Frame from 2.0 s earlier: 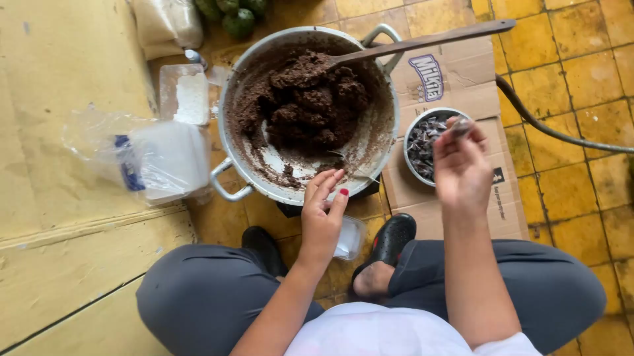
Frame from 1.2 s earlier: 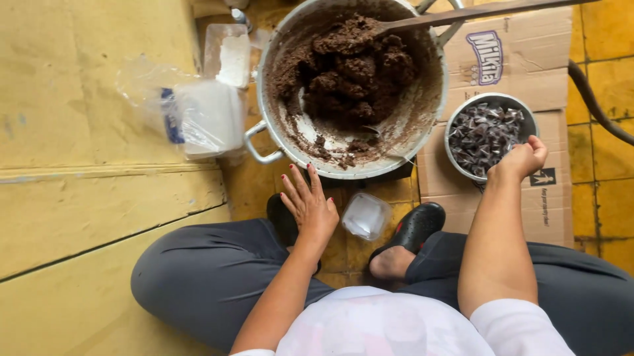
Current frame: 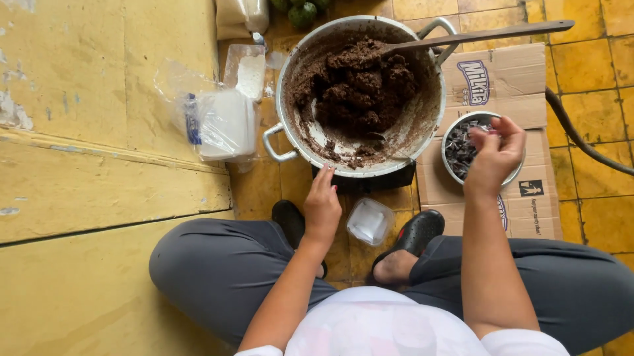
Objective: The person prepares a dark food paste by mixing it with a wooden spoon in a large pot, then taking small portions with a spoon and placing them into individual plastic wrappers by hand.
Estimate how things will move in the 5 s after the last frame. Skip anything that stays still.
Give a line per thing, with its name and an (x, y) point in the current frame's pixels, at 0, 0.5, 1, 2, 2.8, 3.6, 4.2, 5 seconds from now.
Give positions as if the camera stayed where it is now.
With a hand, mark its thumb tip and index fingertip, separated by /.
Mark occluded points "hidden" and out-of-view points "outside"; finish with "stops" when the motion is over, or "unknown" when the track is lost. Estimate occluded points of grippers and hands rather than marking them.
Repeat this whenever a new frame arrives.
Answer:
small metal spoon: (388, 147) (388, 147) (388, 147) (388, 147) (388, 147) (357, 120) (348, 115) (344, 117)
clear plastic wrapper for a dab of paste: hidden hidden hidden hidden (341, 177) (282, 161) stops
left hand: (332, 187)/(332, 169) (321, 150)/(354, 135) (332, 155)/(333, 136) (342, 172)/(348, 166) (334, 175)/(336, 170) (271, 163)/(275, 146) stops
right hand: (494, 135)/(499, 121) (381, 122)/(380, 112) (380, 210)/(366, 213) (384, 204)/(383, 202) (407, 171)/(415, 159) (374, 139)/(370, 131) (366, 135)/(358, 120) (358, 136)/(353, 120)

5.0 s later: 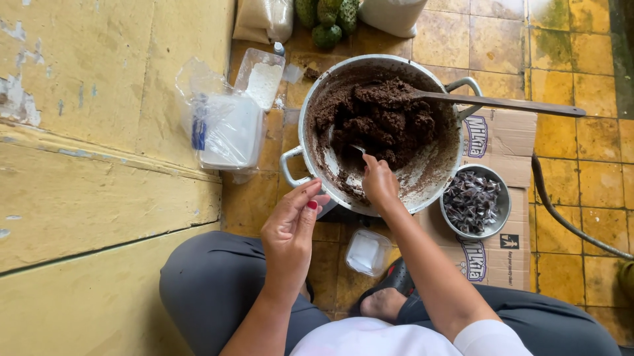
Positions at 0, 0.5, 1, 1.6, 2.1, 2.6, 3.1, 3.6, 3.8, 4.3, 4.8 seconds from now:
small metal spoon: (361, 150) (363, 155) (364, 163) (365, 171) (374, 172) (371, 179) (365, 176) (402, 184) (414, 186) (367, 182) (378, 184)
right hand: (371, 171)/(366, 153) (379, 177)/(370, 158) (379, 173)/(372, 165) (383, 186)/(372, 175) (391, 191)/(380, 183) (389, 193)/(377, 188) (382, 191)/(372, 185) (417, 196)/(409, 191) (432, 198)/(425, 193) (387, 197)/(374, 188) (395, 194)/(386, 186)

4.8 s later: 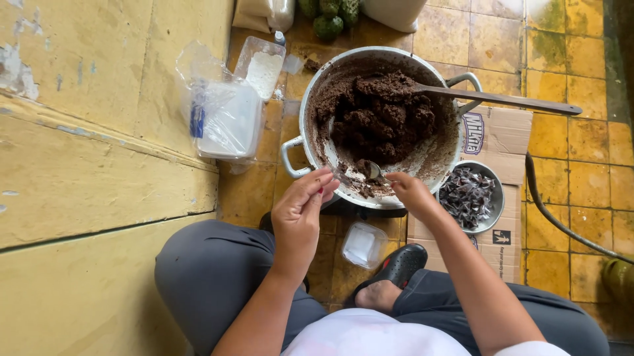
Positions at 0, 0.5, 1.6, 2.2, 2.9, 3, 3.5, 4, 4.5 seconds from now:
small metal spoon: (378, 176) (407, 178) (385, 185) (389, 183) (391, 186) (393, 185) (411, 177) (428, 187) (428, 187)
clear plastic wrapper for a dab of paste: (334, 184) (352, 178) (355, 177) (355, 181) (359, 183) (361, 184) (367, 186) (380, 198) (386, 211)
left hand: (321, 188)/(332, 175) (350, 183)/(349, 163) (355, 189)/(345, 162) (351, 190)/(342, 164) (357, 196)/(349, 165) (358, 197)/(350, 165) (359, 198)/(356, 168) (368, 197)/(377, 187) (373, 203)/(382, 201)
right hand: (394, 187)/(385, 179) (421, 201)/(408, 187) (398, 207)/(394, 190) (408, 204)/(399, 190) (413, 204)/(403, 192) (415, 202)/(405, 190) (422, 194)/(421, 186) (398, 204)/(394, 194) (396, 216)/(393, 204)

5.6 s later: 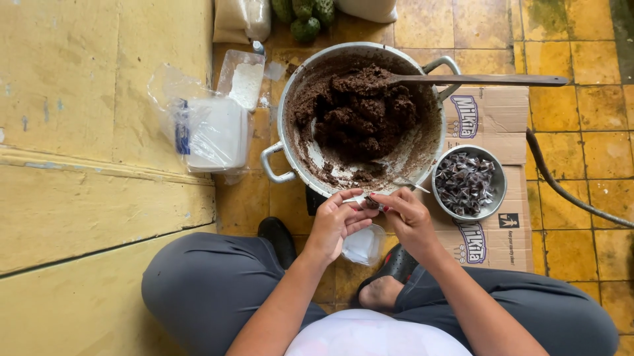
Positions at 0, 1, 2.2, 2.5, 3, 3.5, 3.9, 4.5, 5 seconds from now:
clear plastic wrapper for a dab of paste: (371, 203) (374, 212) (388, 237) (391, 243) hidden hidden hidden hidden hidden
left hand: (357, 210)/(362, 192) (372, 218)/(371, 202) (384, 241)/(382, 220) (384, 250)/(387, 218) (348, 206)/(350, 194) (354, 227)/(349, 252) (300, 251)/(299, 253) (303, 256)/(302, 245) (303, 255)/(305, 246)
right hand: (390, 208)/(375, 195) (386, 221)/(386, 214) (393, 217)/(386, 208) (403, 218)/(396, 205) (364, 243)/(363, 233) (436, 267)/(419, 255) (452, 255)/(432, 235) (434, 254)/(417, 237) (433, 253)/(417, 236)

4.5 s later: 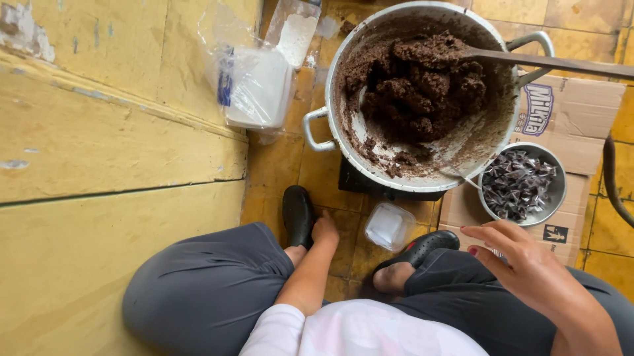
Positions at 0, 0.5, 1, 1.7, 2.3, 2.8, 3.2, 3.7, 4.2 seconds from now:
clear plastic wrapper for a dab of paste: hidden hidden hidden (388, 219) (497, 205) (485, 199) (469, 198) (480, 202) (480, 194)
left hand: (325, 226)/(326, 215) (325, 224)/(328, 216) (328, 230)/(329, 219) (389, 227)/(387, 217) (491, 212)/(497, 189) (467, 197)/(490, 172) (449, 190)/(470, 174) (460, 203)/(477, 180) (466, 211)/(478, 179)
right hand: (476, 251)/(459, 230) (474, 250)/(459, 229) (474, 250)/(458, 230) (472, 262)/(458, 239) (507, 226)/(520, 222) (506, 214)/(502, 217) (502, 203)/(496, 197) (494, 198)/(488, 193) (500, 192)/(498, 184)

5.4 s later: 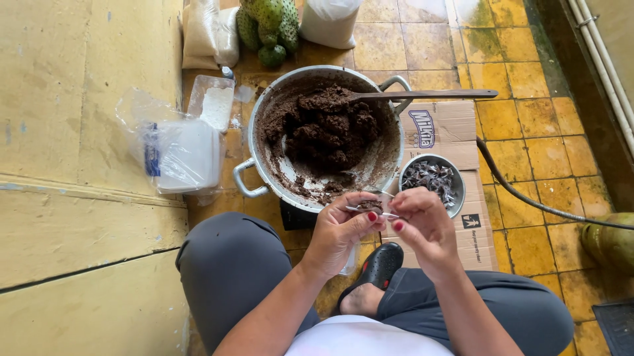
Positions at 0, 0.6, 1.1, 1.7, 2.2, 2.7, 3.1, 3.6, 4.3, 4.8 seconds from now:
left hand: (373, 216)/(373, 198) (377, 220)/(377, 201) (375, 220)/(375, 204) (373, 218)/(375, 200) (377, 219)/(375, 199) (364, 204)/(363, 187) (360, 202)/(368, 192) (366, 205)/(368, 203) (363, 203)/(365, 199) (358, 200)/(359, 190)
right hand: (394, 221)/(401, 207) (391, 218)/(392, 216) (386, 211)/(377, 191) (393, 207)/(358, 186) (381, 207)/(360, 180) (368, 208)/(372, 197) (376, 206)/(379, 204) (383, 202)/(381, 203) (382, 202)/(383, 203) (373, 211)/(372, 195)

